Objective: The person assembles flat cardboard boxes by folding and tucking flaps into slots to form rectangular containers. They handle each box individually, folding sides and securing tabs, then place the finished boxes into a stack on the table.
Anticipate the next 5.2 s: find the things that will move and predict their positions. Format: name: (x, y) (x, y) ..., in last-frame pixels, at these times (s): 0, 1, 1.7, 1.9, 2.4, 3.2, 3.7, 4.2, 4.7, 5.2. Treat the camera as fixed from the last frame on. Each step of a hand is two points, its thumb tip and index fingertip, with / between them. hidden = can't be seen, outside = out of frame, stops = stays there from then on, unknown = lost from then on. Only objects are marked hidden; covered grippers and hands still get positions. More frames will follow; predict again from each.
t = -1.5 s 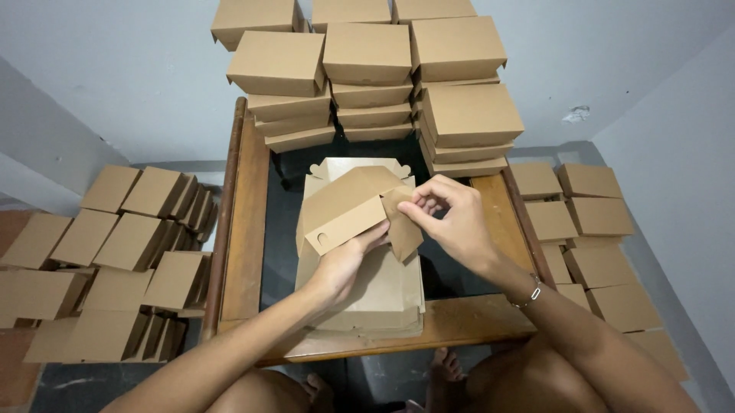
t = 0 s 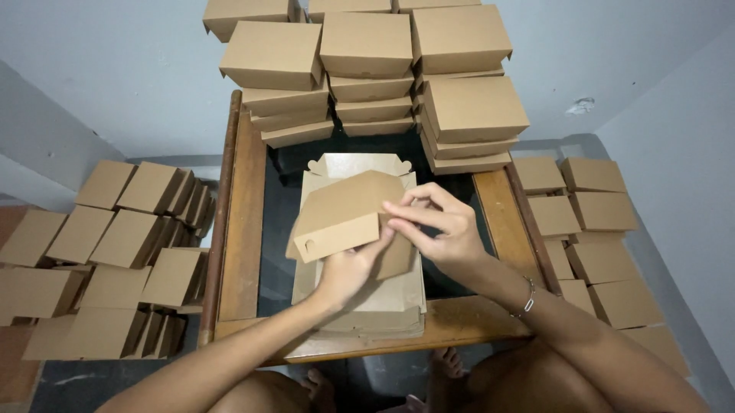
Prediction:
brown cardboard box: (350, 218) (342, 211) (346, 227) (341, 218) (336, 219) (333, 204) (339, 221) (320, 204) (339, 194) (349, 215)
left hand: (395, 227)/(377, 198) (379, 221)/(359, 199) (377, 231)/(370, 207) (377, 221)/(367, 195) (376, 212)/(362, 197) (384, 225)/(369, 201) (369, 244)/(393, 225) (366, 237)/(362, 231) (363, 242)/(364, 241) (395, 233)/(386, 225)
right hand: (390, 217)/(386, 203) (388, 221)/(394, 215) (394, 216)/(387, 203) (385, 231)/(378, 220) (378, 233)/(375, 203) (390, 218)/(391, 201) (388, 216)/(395, 207) (368, 242)/(368, 207) (404, 194)/(401, 175) (389, 210)/(378, 189)

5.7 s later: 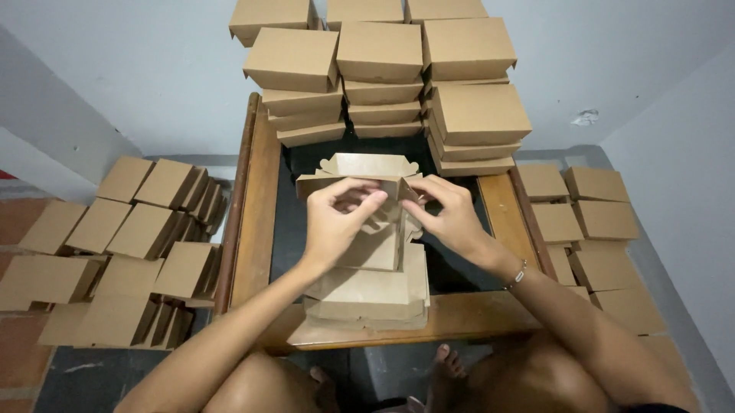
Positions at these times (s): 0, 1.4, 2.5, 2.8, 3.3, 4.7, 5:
brown cardboard box: (362, 218) (359, 212) (357, 214) (357, 209) (358, 216) (315, 176) (342, 195)
left hand: (395, 200)/(386, 189) (396, 209)/(395, 206) (402, 221)/(396, 203) (414, 235)/(393, 184) (429, 254)/(402, 191) (386, 207)/(384, 205) (387, 232)/(389, 224)
right hand: (398, 200)/(397, 188) (405, 200)/(403, 195) (402, 201)/(399, 198) (411, 188)/(409, 183) (411, 188)/(410, 187) (396, 215)/(386, 206) (403, 226)/(402, 226)

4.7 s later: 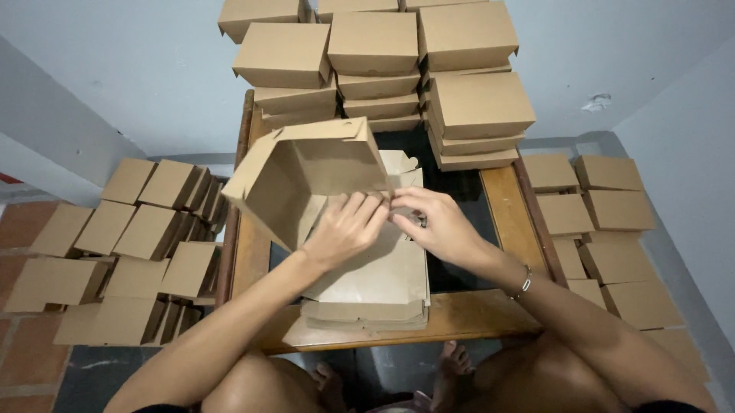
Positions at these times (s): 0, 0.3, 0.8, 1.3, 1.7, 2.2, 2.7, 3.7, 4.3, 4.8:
brown cardboard box: (308, 178) (338, 195) (347, 205) (349, 210) (348, 206) (347, 201) (341, 195) (336, 211) stops
left hand: (383, 207)/(381, 206) (387, 231)/(389, 223) (392, 248)/(395, 222) (391, 252)/(396, 225) (395, 254)/(400, 228) (399, 248)/(401, 232) (396, 190)/(396, 192) (406, 204)/(412, 197) (403, 201)/(408, 193) (402, 201)/(405, 192)
right hand: (392, 216)/(383, 207) (402, 227)/(401, 226) (402, 232)/(399, 225) (406, 235)/(402, 220) (407, 236)/(405, 221) (403, 196)/(400, 176) (404, 200)/(397, 175) (398, 184)/(393, 185) (402, 185)/(399, 189) (401, 187)/(399, 188)

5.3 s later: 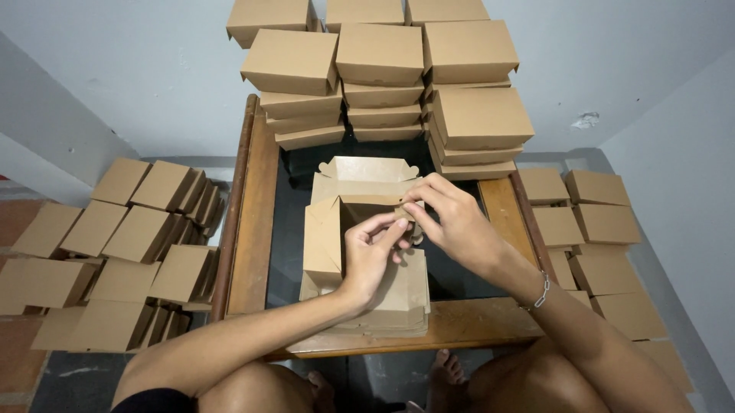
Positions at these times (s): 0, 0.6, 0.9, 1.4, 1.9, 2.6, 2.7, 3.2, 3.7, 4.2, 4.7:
brown cardboard box: (345, 229) (344, 230) (347, 217) (344, 218) (344, 217) (344, 191) (344, 189) (358, 156) (376, 197) (392, 216) (394, 218)
left hand: (407, 219)/(410, 209) (403, 220)/(408, 210) (393, 224)/(394, 204) (391, 225)/(397, 205) (391, 224)/(401, 209) (387, 210)/(377, 211) (386, 210)/(376, 211) (372, 218)/(380, 215) (367, 240)/(367, 236) (375, 271)/(371, 233) (377, 271)/(371, 237)
right hand: (407, 205)/(407, 206) (406, 207)/(405, 207) (409, 204)/(406, 202) (411, 204)/(403, 202) (408, 219)/(405, 216) (401, 232)/(391, 227) (399, 232)/(390, 226) (395, 228)/(391, 217) (389, 298)/(384, 280) (391, 302)/(385, 265) (401, 277)/(400, 273)

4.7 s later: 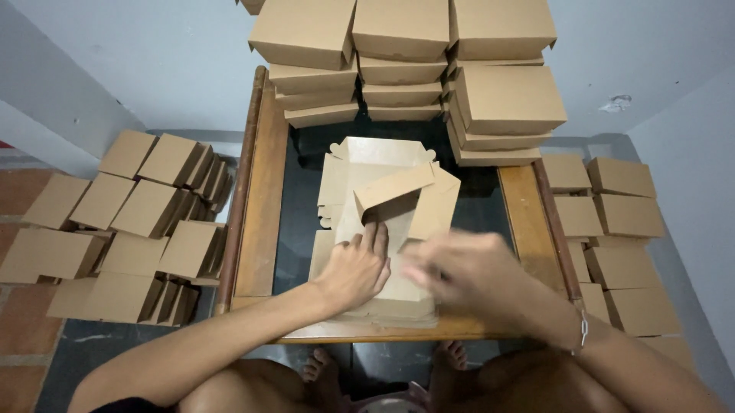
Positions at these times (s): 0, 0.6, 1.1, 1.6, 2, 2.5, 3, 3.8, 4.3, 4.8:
brown cardboard box: (407, 206) (406, 208) (403, 195) (431, 199) (428, 199) (409, 200) (419, 221) (416, 212) (422, 217) (416, 228)
left hand: (386, 262)/(381, 226) (390, 256)/(385, 220) (431, 268)/(412, 216) (401, 224)/(400, 191) (391, 199)/(396, 181) (427, 267)/(408, 184) (417, 283)/(403, 172) (416, 254)/(412, 185) (394, 250)/(393, 168) (395, 189)/(391, 179)
right hand: (413, 275)/(412, 270) (430, 290)/(422, 170) (414, 262)/(429, 153) (436, 233)/(460, 163) (429, 228)/(439, 172) (423, 279)/(437, 211) (450, 286)/(421, 172) (441, 273)/(427, 176) (450, 274)/(430, 178) (448, 293)/(415, 194)

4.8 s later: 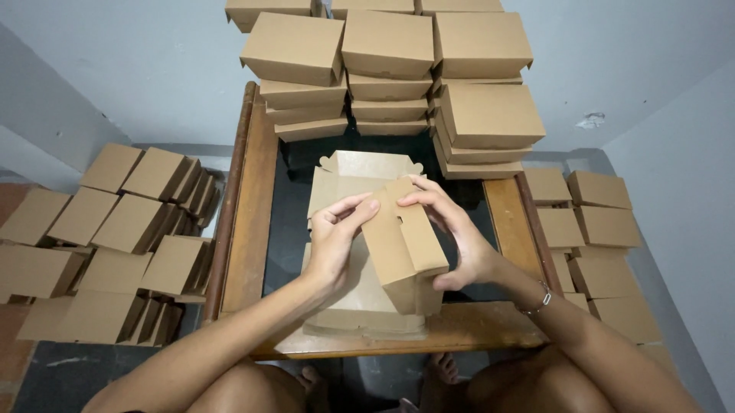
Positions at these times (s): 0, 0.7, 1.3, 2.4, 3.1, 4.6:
brown cardboard box: (404, 239) (386, 190) (392, 202) (381, 211) (380, 209) (425, 164)
left hand: (383, 201)/(379, 192) (375, 206)/(343, 167) (375, 230)/(339, 183) (371, 255)/(353, 185) (369, 251)/(338, 175) (412, 212)/(403, 136)
right hand: (436, 301)/(402, 205) (439, 189)/(436, 157) (405, 231)/(431, 162) (384, 246)/(376, 225) (393, 255)/(401, 191) (466, 207)/(474, 169)

